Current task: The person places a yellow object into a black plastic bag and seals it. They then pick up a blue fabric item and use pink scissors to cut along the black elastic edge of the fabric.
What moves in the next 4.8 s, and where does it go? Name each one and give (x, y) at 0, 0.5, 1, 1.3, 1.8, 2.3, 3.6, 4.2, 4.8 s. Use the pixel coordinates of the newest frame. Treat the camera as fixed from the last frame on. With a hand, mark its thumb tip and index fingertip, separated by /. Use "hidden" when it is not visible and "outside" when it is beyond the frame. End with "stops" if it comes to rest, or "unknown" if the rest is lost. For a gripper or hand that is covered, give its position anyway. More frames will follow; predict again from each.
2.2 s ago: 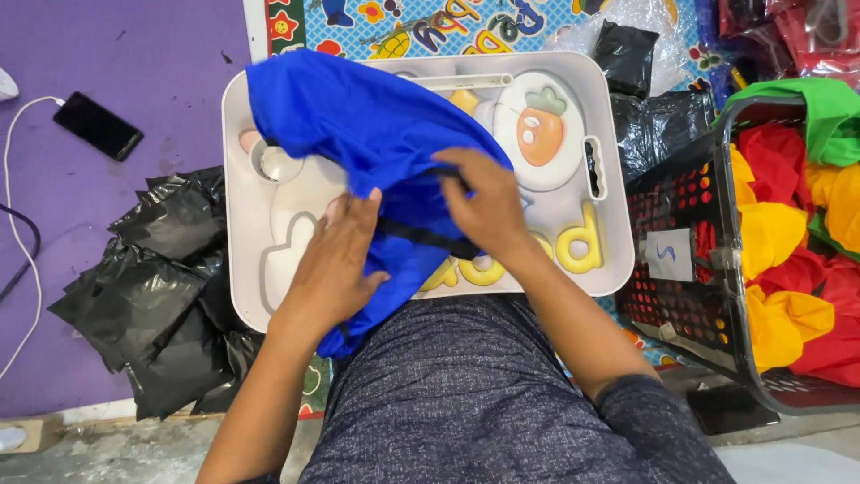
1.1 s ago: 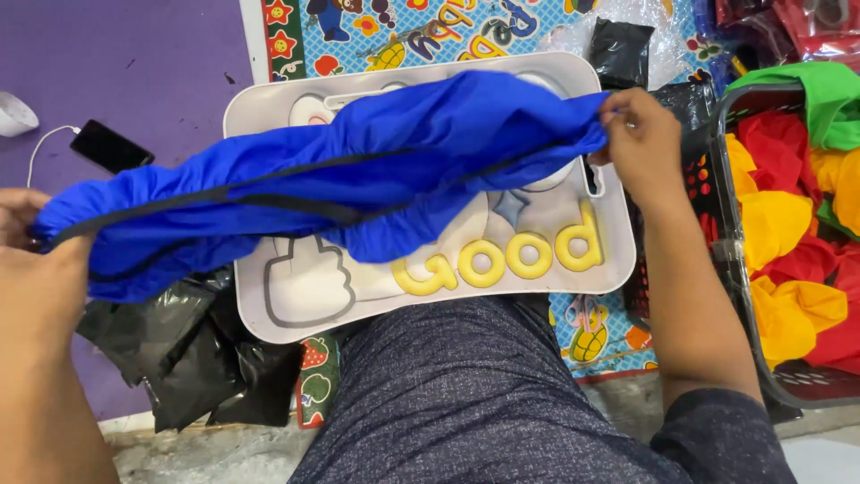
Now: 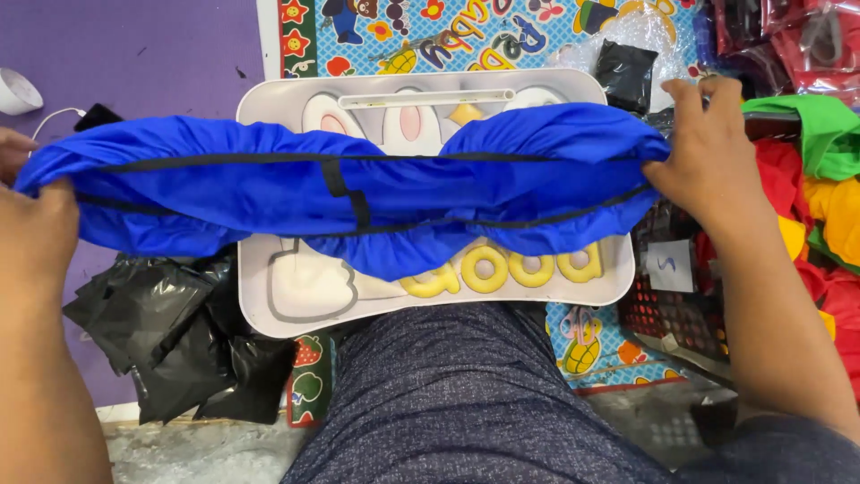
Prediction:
blue fabric cover with black elastic edge: (352, 188) (292, 24) (412, 190) (405, 107) (399, 188) (401, 148) (406, 155) (395, 184) (381, 178)
right hand: (653, 165)/(664, 93) (693, 157)/(665, 126) (737, 142)/(715, 101) (688, 204)/(659, 167) (663, 209)/(664, 176) (603, 207)/(614, 196) (606, 224)/(619, 239) (617, 208)/(611, 221) (613, 191)/(617, 196)

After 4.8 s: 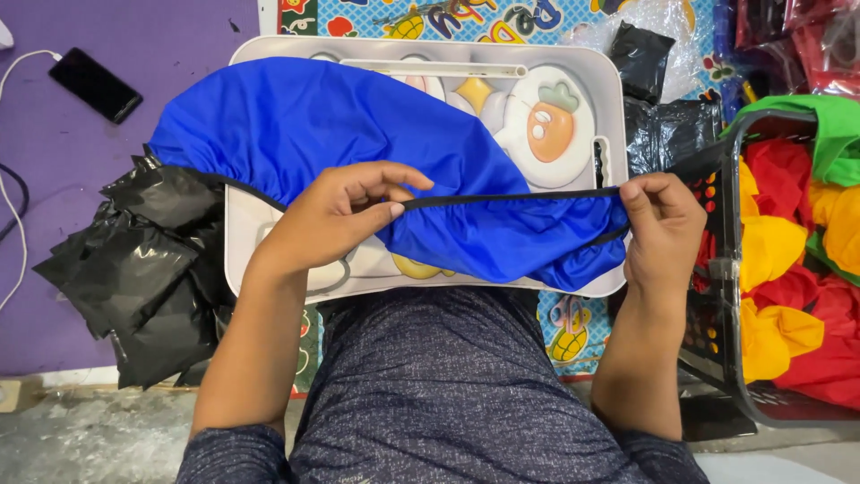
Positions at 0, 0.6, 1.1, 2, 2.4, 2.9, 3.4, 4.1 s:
blue fabric cover with black elastic edge: (383, 151) (408, 132) (383, 142) (360, 164) (360, 165) (364, 166) (360, 166) (358, 164)
left hand: (401, 204)/(426, 187) (300, 127)/(312, 118) (490, 216)/(500, 206) (489, 226)/(507, 218) (493, 233)/(507, 225) (489, 230)/(506, 220) (479, 223)/(490, 209) (466, 210)/(466, 203)
right hand: (627, 182)/(630, 188) (648, 183)/(642, 167) (606, 160)/(618, 148) (509, 220)/(517, 212) (516, 218)/(512, 221) (521, 218)/(517, 220) (709, 227)/(690, 200) (563, 298)/(579, 292)

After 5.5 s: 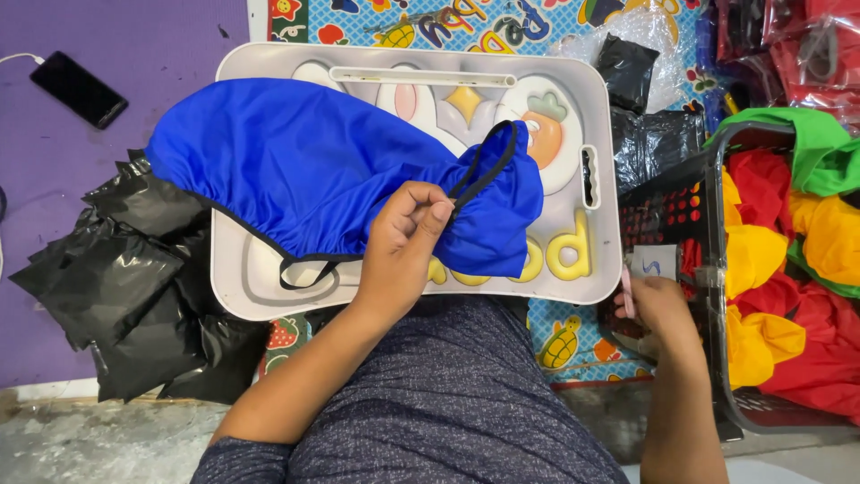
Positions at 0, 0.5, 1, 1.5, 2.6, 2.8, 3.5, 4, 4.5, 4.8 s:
blue fabric cover with black elastic edge: (343, 172) (339, 171) (317, 170) (312, 171) (316, 180) (316, 176) (336, 177) (343, 173) (331, 161) (316, 164)
pink-handled scissors: (626, 285) (621, 266) (502, 304) (488, 290) (572, 158) (542, 142) (654, 231) (664, 230) (604, 207) (557, 242)
left hand: (438, 199)/(445, 204) (442, 200)/(445, 209) (430, 189)/(439, 195) (435, 197)/(444, 204) (482, 227)/(485, 227) (485, 247)/(489, 251) (435, 212)/(439, 220) (443, 241)/(430, 235) (464, 235)/(444, 204) (450, 227)/(430, 188)
right hand: (625, 276)/(624, 285) (633, 356)/(596, 334) (565, 378)/(506, 353) (535, 355)/(502, 354) (495, 247)/(538, 217) (490, 224)/(518, 214) (534, 252)/(581, 247) (542, 247)/(582, 248) (508, 239)/(543, 238) (519, 302)/(549, 273)

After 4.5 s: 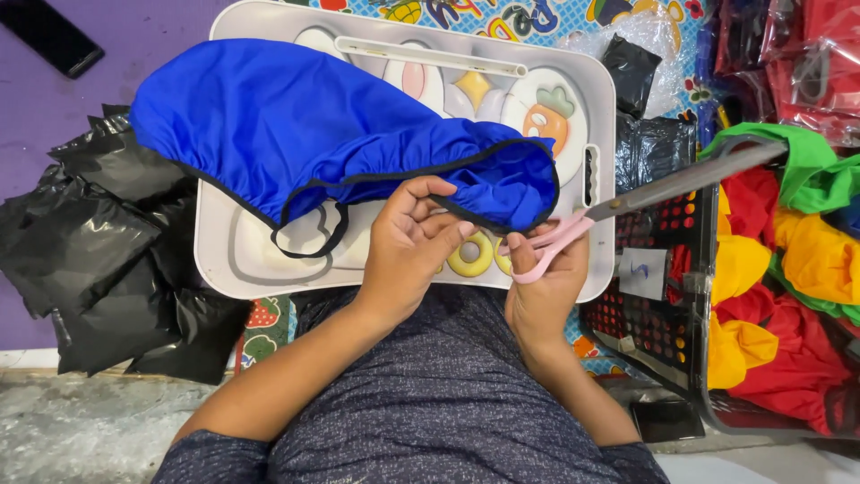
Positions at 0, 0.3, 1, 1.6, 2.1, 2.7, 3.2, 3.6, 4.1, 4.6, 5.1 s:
blue fabric cover with black elastic edge: (336, 137) (321, 139) (313, 141) (316, 140) (318, 140) (319, 141) (310, 140) stops
pink-handled scissors: (611, 208) (559, 240) (537, 273) (520, 290) (510, 295) (503, 290) (537, 262) (538, 255) (537, 253) (516, 300) (501, 292)
left hand: (469, 226)/(451, 193) (457, 216)/(439, 174) (433, 197)/(436, 200) (434, 199)/(437, 205) (433, 199)/(434, 207) (427, 198)/(428, 210) (428, 201)/(429, 208) (433, 205)/(436, 210) stops
right hand: (512, 233)/(547, 235) (517, 298)/(549, 270) (561, 330)/(575, 304) (535, 364)/(537, 341) (551, 362)/(521, 340) (526, 353)/(520, 336) (539, 316)/(571, 297) (553, 305)/(577, 285) (558, 293)/(578, 289) (552, 375)/(532, 353) (556, 353)/(523, 348)

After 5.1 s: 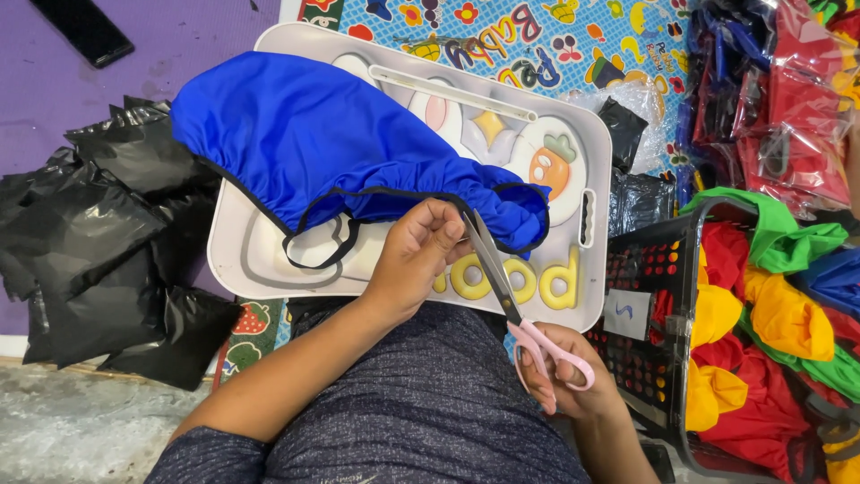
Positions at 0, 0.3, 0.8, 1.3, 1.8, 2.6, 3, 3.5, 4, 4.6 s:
blue fabric cover with black elastic edge: (349, 148) (348, 149) (348, 152) (359, 156) (370, 162) (374, 170) (381, 167) (383, 164) (384, 164) (377, 165)
pink-handled scissors: (511, 309) (506, 304) (579, 255) (580, 219) (591, 218) (588, 179) (616, 175) (556, 200) (600, 203) (574, 193)
left hand: (458, 224)/(457, 230) (456, 224)/(456, 229) (457, 228)/(454, 233) (424, 223)/(426, 226) (112, 188)/(34, 154) (474, 225)/(484, 232) (485, 233)/(492, 225) (491, 221)/(495, 207) (494, 226)/(484, 204) (500, 230)/(503, 210)
right hand: (561, 369)/(527, 365) (555, 364)/(526, 364) (531, 312)/(549, 306) (525, 235)/(552, 238) (528, 235)/(554, 237) (525, 233)/(553, 222) (547, 235)/(571, 224) (502, 264)/(527, 252) (522, 242)/(554, 241) (521, 213)/(549, 217)

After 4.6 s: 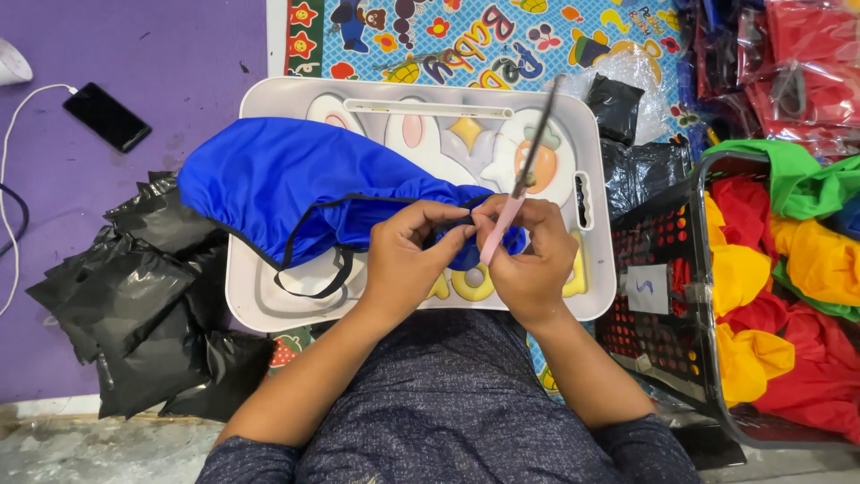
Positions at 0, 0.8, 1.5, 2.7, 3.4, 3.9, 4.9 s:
blue fabric cover with black elastic edge: (336, 192) (322, 192) (316, 191) (310, 191) (305, 191) stops
pink-handled scissors: (521, 183) (528, 249) (529, 251) (542, 259) (545, 249) (541, 260) (558, 255)
left hand: (467, 230)/(465, 210) (434, 197)/(425, 196) (426, 207)/(424, 206) (440, 206)/(440, 182) (437, 207)/(431, 205) (432, 214)/(431, 218) (429, 215)/(428, 219)
right hand: (477, 211)/(501, 209) (552, 316)/(560, 288) (561, 309)/(571, 287) (542, 321)/(558, 304) (576, 300)/(590, 280) (578, 317)/(578, 291) (579, 317)/(577, 294)

